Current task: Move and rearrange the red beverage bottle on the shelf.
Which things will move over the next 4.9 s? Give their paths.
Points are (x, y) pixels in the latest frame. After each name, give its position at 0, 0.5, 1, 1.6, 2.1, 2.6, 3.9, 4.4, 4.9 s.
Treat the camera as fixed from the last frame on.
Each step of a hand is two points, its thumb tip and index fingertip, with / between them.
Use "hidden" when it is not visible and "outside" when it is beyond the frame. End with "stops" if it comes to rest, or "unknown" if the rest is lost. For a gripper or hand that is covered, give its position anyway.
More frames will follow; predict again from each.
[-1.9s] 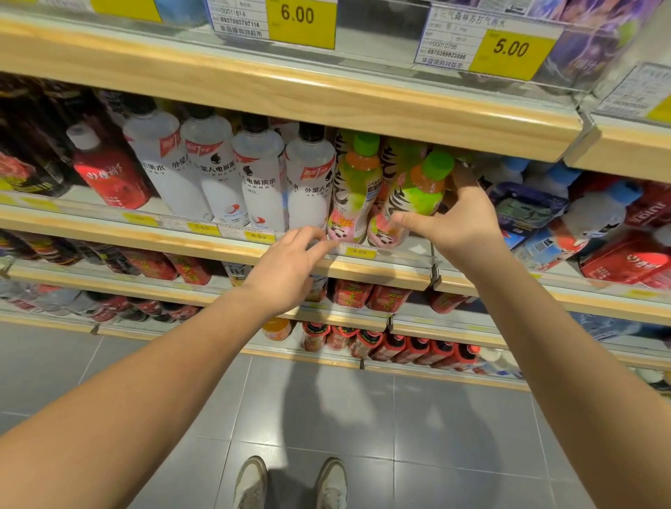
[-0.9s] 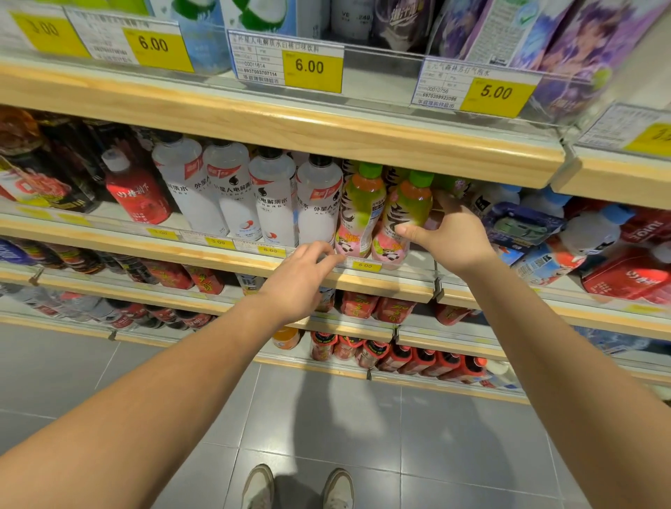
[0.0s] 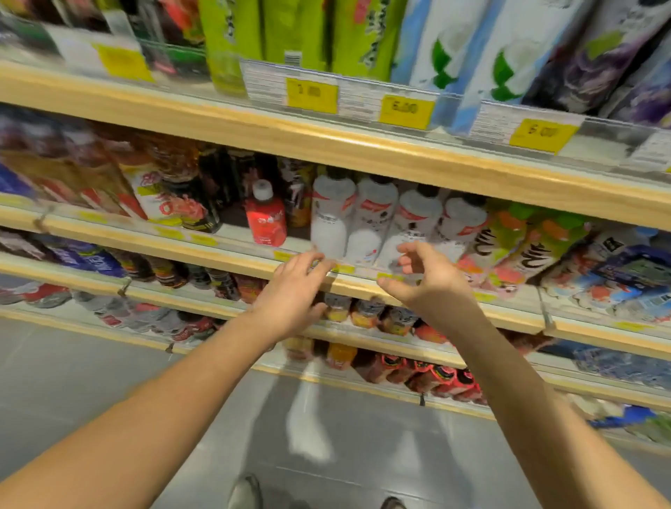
small red bottle with white cap: (265, 215) (265, 215) (265, 215) (264, 214) (262, 210) (352, 261) outside outside outside
left hand: (326, 303)/(332, 256) (221, 278)/(229, 234) (205, 270)/(216, 233) (199, 271)/(215, 235) (202, 267)/(217, 236) (261, 285)/(283, 254) (517, 348)/(542, 311) (601, 370)/(614, 320) (621, 357)/(636, 313)
right hand: (378, 279)/(396, 250) (270, 244)/(290, 210) (252, 231)/(276, 221) (244, 222)/(268, 232) (234, 223)/(267, 207) (323, 271)/(363, 239) outside outside outside

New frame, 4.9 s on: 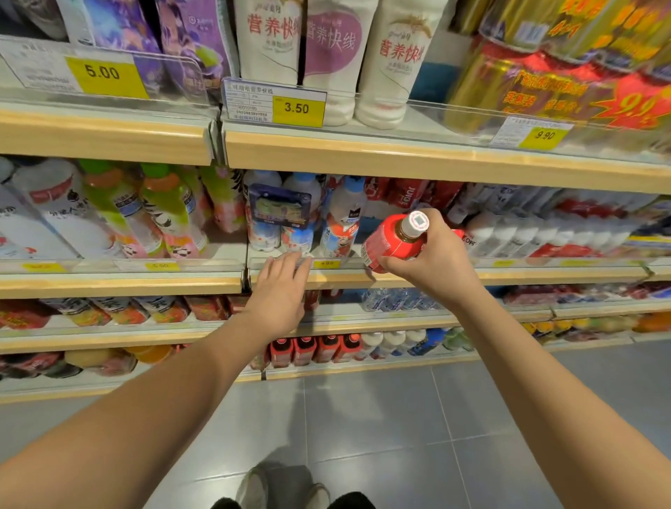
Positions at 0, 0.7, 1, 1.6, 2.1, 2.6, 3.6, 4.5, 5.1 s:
small red bottle with white cap: (394, 241) (380, 228) (378, 226) (373, 233) (375, 234) (380, 236) (380, 236) hidden hidden
left hand: (301, 297)/(308, 252) (311, 293)/(314, 255) (312, 294)/(313, 254) (310, 295)/(313, 254) (310, 293)/(312, 252) (304, 304)/(298, 262) outside outside outside
right hand: (379, 261)/(405, 219) (374, 243)/(393, 242) (368, 235)/(390, 206) (357, 241)/(397, 245) (369, 242)/(394, 236) (352, 284)/(354, 245) outside outside outside

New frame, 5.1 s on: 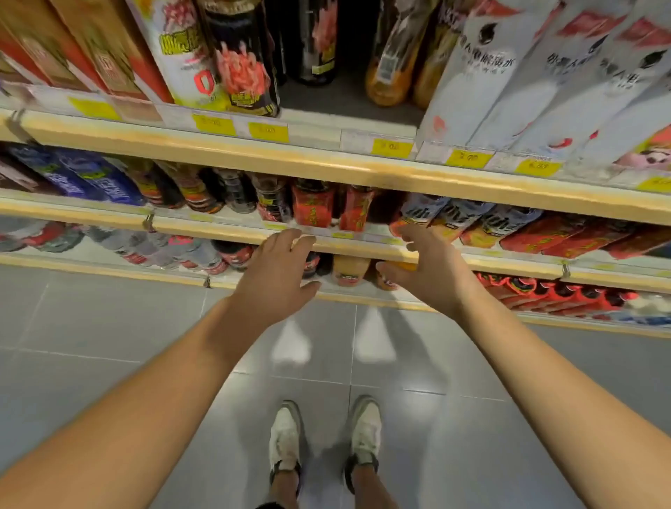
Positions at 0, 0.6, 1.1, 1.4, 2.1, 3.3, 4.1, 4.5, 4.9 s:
red herbal tea bottle with red cap: (355, 208) (355, 208) (359, 193) (362, 194) (384, 221) (591, 275) (668, 271) outside outside
left hand: (319, 279)/(313, 233) (314, 267)/(309, 229) (313, 262)/(317, 225) (313, 263)/(318, 227) (318, 266)/(321, 226) (444, 288)/(445, 250) (525, 298)/(530, 257) (585, 304)/(584, 263) (622, 305)/(624, 266)
right hand: (380, 262)/(397, 226) (357, 230)/(382, 208) (348, 201)/(368, 208) (348, 204)/(377, 215) (362, 240)/(385, 208) (599, 291)/(618, 263) outside outside outside

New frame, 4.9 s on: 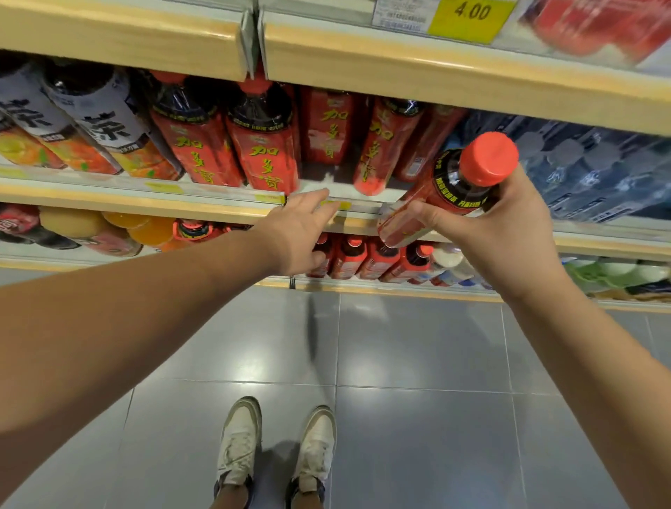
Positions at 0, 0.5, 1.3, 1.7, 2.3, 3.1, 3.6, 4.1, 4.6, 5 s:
red herbal tea bottle with red cap: (445, 191) (464, 161) (432, 154) (431, 154) (427, 166) stops
left hand: (324, 253)/(335, 198) (332, 244)/(345, 193) (329, 243)/(344, 194) (329, 244)/(344, 193) (315, 240)/(317, 191) (25, 295)/(17, 230) outside outside outside outside
right hand: (416, 204)/(454, 164) (433, 176)/(479, 137) (405, 146)/(433, 141) (409, 145)/(427, 147) (382, 209)/(406, 186) (105, 279)/(112, 223) outside outside outside outside

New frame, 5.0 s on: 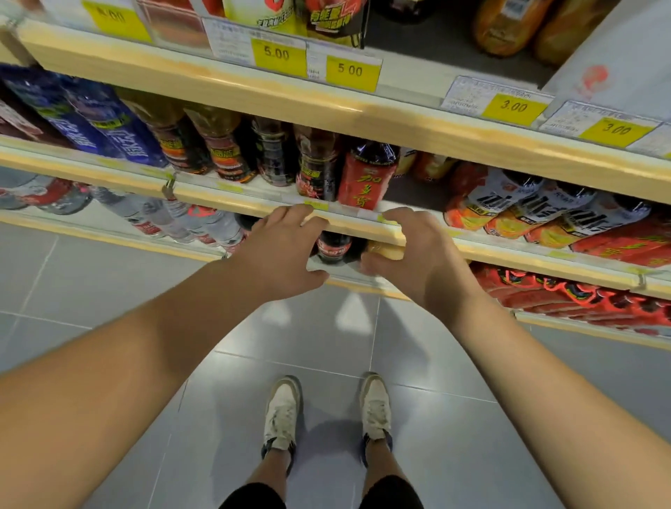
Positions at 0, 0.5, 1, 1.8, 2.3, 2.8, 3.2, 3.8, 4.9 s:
red herbal tea bottle with red cap: (367, 175) (367, 175) (366, 169) (370, 173) (402, 187) (446, 232) (507, 253) (632, 278) outside
left hand: (328, 273)/(326, 218) (318, 256)/(320, 211) (332, 244)/(334, 198) (329, 246)/(335, 210) (336, 249)/(342, 209) (352, 255)/(363, 212) (386, 274)/(390, 235) (483, 291)/(483, 249) (581, 302)/(573, 256)
right hand: (367, 250)/(383, 213) (370, 199)/(409, 187) (389, 174)/(386, 136) (362, 194)/(389, 191) (382, 208)/(419, 179) (430, 250)/(464, 206) (502, 278)/(525, 229) (650, 308)/(669, 257) outside

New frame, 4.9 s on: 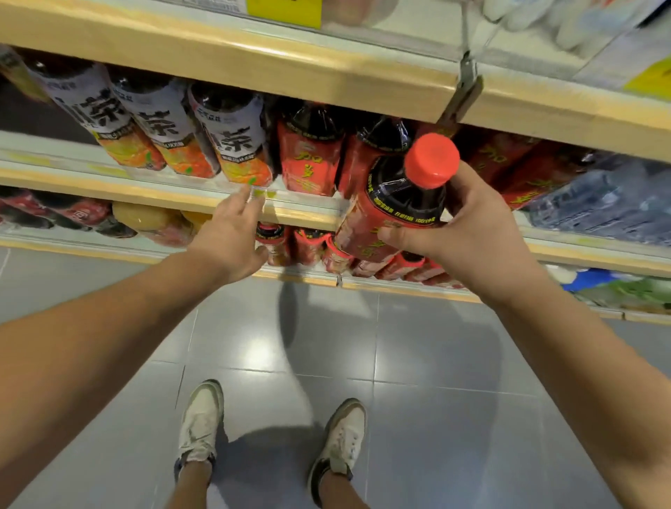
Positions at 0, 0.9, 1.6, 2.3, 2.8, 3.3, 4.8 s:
red herbal tea bottle with red cap: (395, 205) (494, 185) (448, 170) (437, 165) (437, 167) (438, 165) (397, 189)
left hand: (269, 247)/(260, 192) (351, 250)/(368, 202) (345, 251)/(364, 203) (344, 252)/(364, 202) (348, 253)/(366, 203) (356, 250)/(369, 195) (170, 325)/(151, 261)
right hand: (380, 232)/(408, 163) (463, 212)/(511, 159) (432, 196)/(453, 187) (430, 170)/(463, 140) (434, 167)/(458, 148) (447, 165)/(469, 145) (217, 326)/(225, 272)

